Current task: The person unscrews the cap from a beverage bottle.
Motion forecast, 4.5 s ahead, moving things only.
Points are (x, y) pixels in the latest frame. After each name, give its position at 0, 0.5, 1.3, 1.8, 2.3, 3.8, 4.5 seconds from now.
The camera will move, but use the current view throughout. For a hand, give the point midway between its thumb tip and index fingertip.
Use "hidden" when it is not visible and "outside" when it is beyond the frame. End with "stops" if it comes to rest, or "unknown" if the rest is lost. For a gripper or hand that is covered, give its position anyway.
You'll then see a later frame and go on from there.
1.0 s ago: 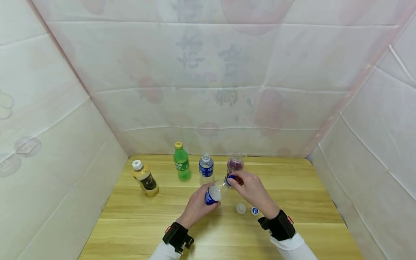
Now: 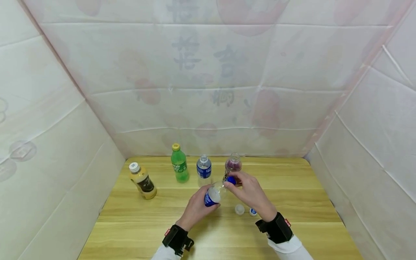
dark blue bottle cap: (231, 181) (232, 180) (235, 186) (229, 201) (225, 210) stops
left hand: (213, 197) (213, 197) (207, 194) (206, 193) (207, 193) (206, 193) (214, 196)
right hand: (224, 182) (224, 181) (230, 190) (223, 203) (220, 213) (220, 203) (215, 191)

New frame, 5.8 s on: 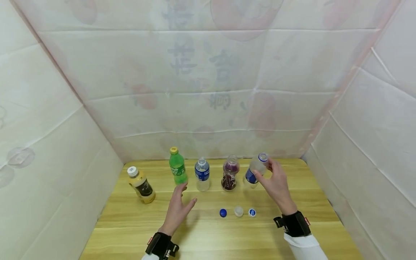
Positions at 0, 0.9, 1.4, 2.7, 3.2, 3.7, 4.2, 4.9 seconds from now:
green Sprite bottle: (177, 168) (177, 168) (177, 168) (178, 168) (177, 168) (176, 172) (183, 183) (198, 193)
yellow bottle cap: (174, 150) (174, 150) (174, 150) (173, 149) (172, 151) (172, 154) (191, 165) (214, 176)
left hand: (188, 192) (186, 191) (180, 184) (173, 161) (172, 162) (173, 166) (185, 178) (201, 189)
right hand: (259, 167) (257, 169) (261, 167) (268, 174) (268, 175) (268, 174) (259, 174) (231, 174)

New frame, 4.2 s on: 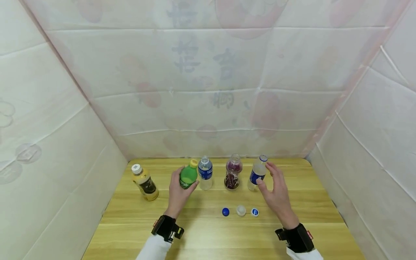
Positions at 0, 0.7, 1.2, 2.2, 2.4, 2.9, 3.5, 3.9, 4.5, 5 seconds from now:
green Sprite bottle: (186, 181) (200, 192) (204, 196) stops
yellow bottle cap: (194, 163) (216, 175) (223, 179) (225, 180) (225, 180) (226, 181) stops
left hand: (188, 176) (203, 187) (210, 191) stops
right hand: (261, 174) (234, 173) (223, 175) (220, 183) (220, 183) (220, 184) (219, 185) (219, 186) (220, 187) (222, 184)

